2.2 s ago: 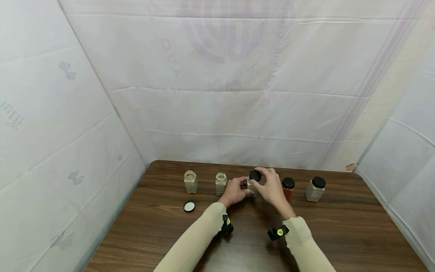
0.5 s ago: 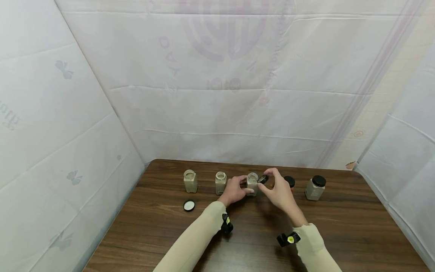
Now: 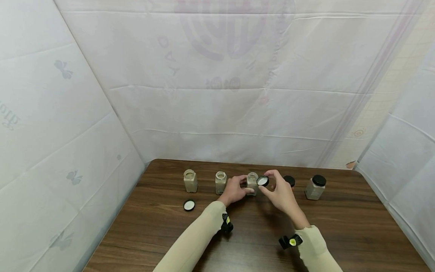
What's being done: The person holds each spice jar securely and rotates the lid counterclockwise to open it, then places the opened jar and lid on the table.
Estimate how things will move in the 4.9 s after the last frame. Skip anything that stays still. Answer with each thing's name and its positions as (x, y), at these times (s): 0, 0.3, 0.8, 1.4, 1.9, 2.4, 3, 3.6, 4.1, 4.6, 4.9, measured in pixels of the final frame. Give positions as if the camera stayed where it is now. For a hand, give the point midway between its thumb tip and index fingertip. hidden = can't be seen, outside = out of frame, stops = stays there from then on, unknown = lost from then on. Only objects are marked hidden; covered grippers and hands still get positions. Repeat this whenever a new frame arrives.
black jar lid with white lining: (263, 181) (264, 181) (264, 183) (264, 185) (263, 187) (263, 188) (261, 191) (258, 198) (256, 203) (253, 207) (252, 208)
right hand: (257, 181) (257, 181) (257, 183) (257, 185) (257, 188) (257, 188) (255, 192) (252, 198) (250, 204) (247, 208) (247, 210)

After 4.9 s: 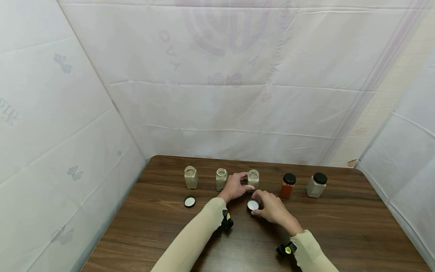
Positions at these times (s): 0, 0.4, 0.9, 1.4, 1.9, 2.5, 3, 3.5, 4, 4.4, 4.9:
right hand: (247, 207) (246, 208) (246, 210) (246, 211) (246, 211) (246, 212) (246, 211) (249, 207) (251, 202) (251, 200) (255, 197)

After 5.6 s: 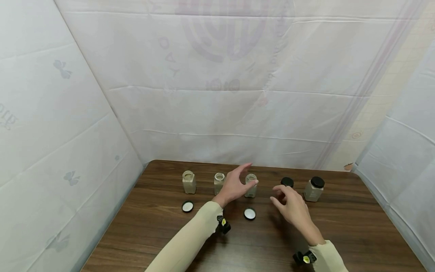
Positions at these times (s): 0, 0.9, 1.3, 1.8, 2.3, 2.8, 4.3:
left hand: (250, 173) (262, 177) (270, 182) (275, 188) stops
right hand: (267, 196) (292, 189) (294, 185) (293, 183) (287, 183) (285, 183) (283, 182)

